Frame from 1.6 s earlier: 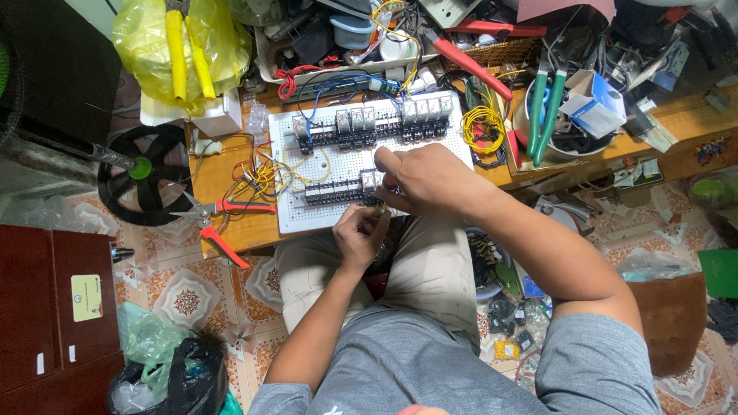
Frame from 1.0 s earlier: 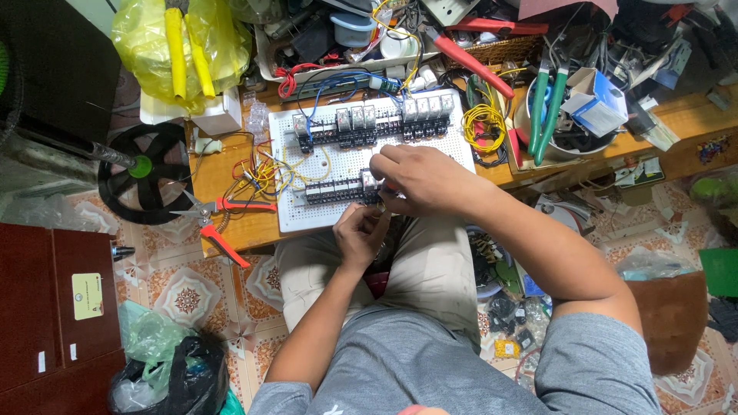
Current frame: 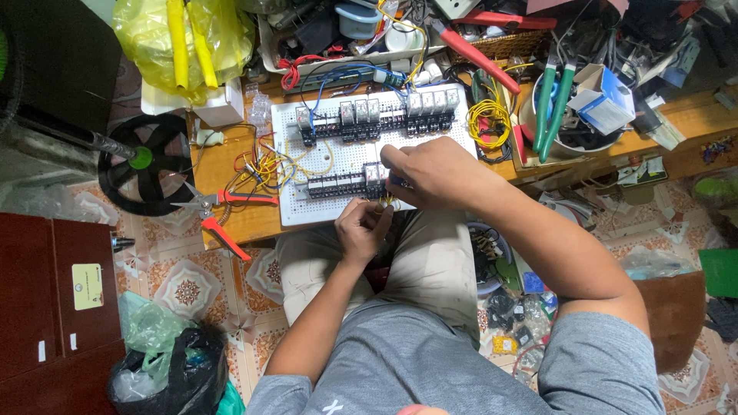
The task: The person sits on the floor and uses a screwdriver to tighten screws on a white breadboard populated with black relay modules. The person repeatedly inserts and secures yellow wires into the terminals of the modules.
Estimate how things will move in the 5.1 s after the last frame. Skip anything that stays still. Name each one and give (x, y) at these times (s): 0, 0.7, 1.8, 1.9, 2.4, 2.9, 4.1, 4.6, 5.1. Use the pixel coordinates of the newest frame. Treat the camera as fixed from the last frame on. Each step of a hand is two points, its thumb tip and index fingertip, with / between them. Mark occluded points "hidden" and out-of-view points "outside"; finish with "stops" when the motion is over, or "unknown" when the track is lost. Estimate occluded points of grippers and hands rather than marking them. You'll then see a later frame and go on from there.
blue and orange screwdriver: (397, 180) (400, 173) (399, 172) (400, 173) (402, 173) (401, 176) (386, 182) stops
short yellow jumper wire: (387, 203) (377, 213) (269, 166) (277, 164) hidden hidden hidden hidden hidden
left hand: (390, 206)/(381, 210) (373, 214)/(362, 220) (271, 171)/(260, 162) (277, 176)/(267, 168) (368, 224)/(362, 217) (384, 212)/(386, 212) stops
right hand: (388, 186)/(396, 166) (387, 188)/(413, 164) (387, 187)/(406, 163) (388, 187)/(403, 162) (397, 189)/(397, 162) (391, 184)/(400, 165) (374, 189)/(405, 179) (375, 195)/(388, 179) (375, 189)/(380, 171)

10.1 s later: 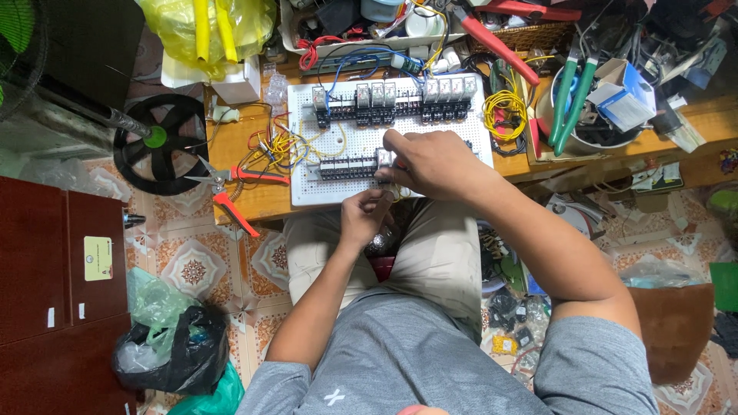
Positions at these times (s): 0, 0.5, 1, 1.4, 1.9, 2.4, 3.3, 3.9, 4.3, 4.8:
right hand: (382, 170)/(391, 149) (395, 173)/(391, 151) (392, 168)/(393, 149) (393, 168)/(396, 147) (396, 169)/(397, 148) (388, 174)/(392, 152) (403, 164)/(386, 137) (387, 174)/(397, 152) (386, 164)/(399, 154) (388, 166)/(407, 152)

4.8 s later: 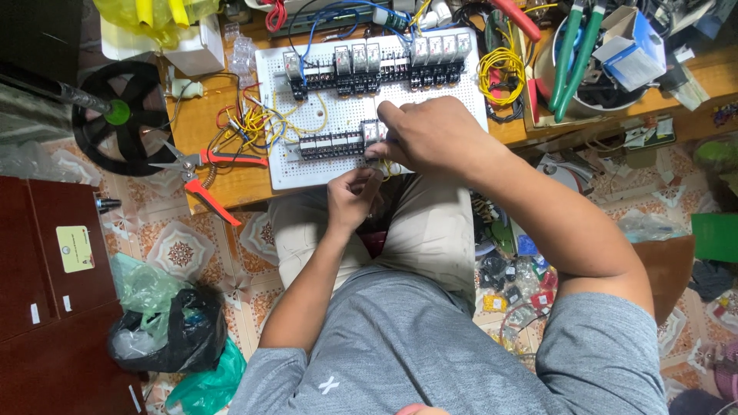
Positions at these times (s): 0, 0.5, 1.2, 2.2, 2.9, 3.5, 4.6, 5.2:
right hand: (374, 144)/(394, 126) (377, 148)/(377, 128) (374, 139)/(376, 119) (372, 147)/(381, 127) (374, 151)/(380, 131) (379, 149)/(383, 128) (365, 143)/(410, 131) (387, 152)/(395, 131)

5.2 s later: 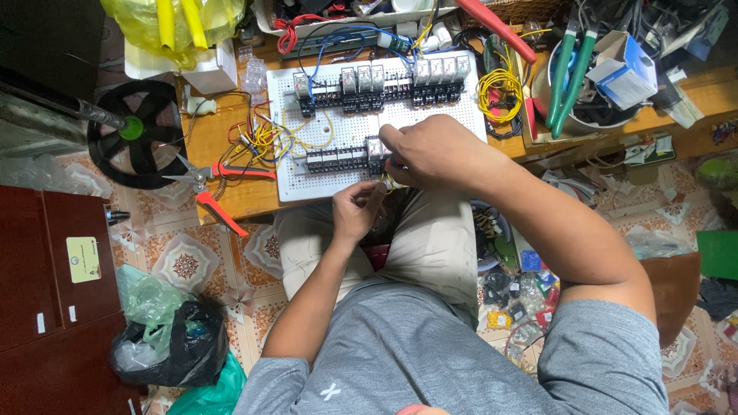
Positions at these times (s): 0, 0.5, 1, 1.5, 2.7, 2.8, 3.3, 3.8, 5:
blue and orange screwdriver: (395, 161) (393, 156) (394, 153) (392, 152) (391, 156) (393, 159) (400, 154) (413, 151) (407, 150)
short yellow jumper wire: (389, 184) (389, 181) (389, 181) (388, 181) (387, 187) (394, 193) (329, 175) (266, 134) hidden
left hand: (384, 185)/(385, 186) (383, 187)/(386, 187) (383, 187)/(384, 186) (388, 195)/(380, 193) (384, 190)/(386, 194) (389, 197)/(390, 200) (329, 189)/(335, 194) (268, 144)/(268, 139) (398, 183)/(399, 181)
right hand: (391, 165)/(398, 145) (379, 162)/(405, 145) (380, 162)/(391, 136) (376, 162)/(387, 134) (384, 160)/(386, 141) (385, 163)/(385, 143) (389, 160)/(392, 140) (400, 157)/(409, 141) (385, 162)/(424, 149)

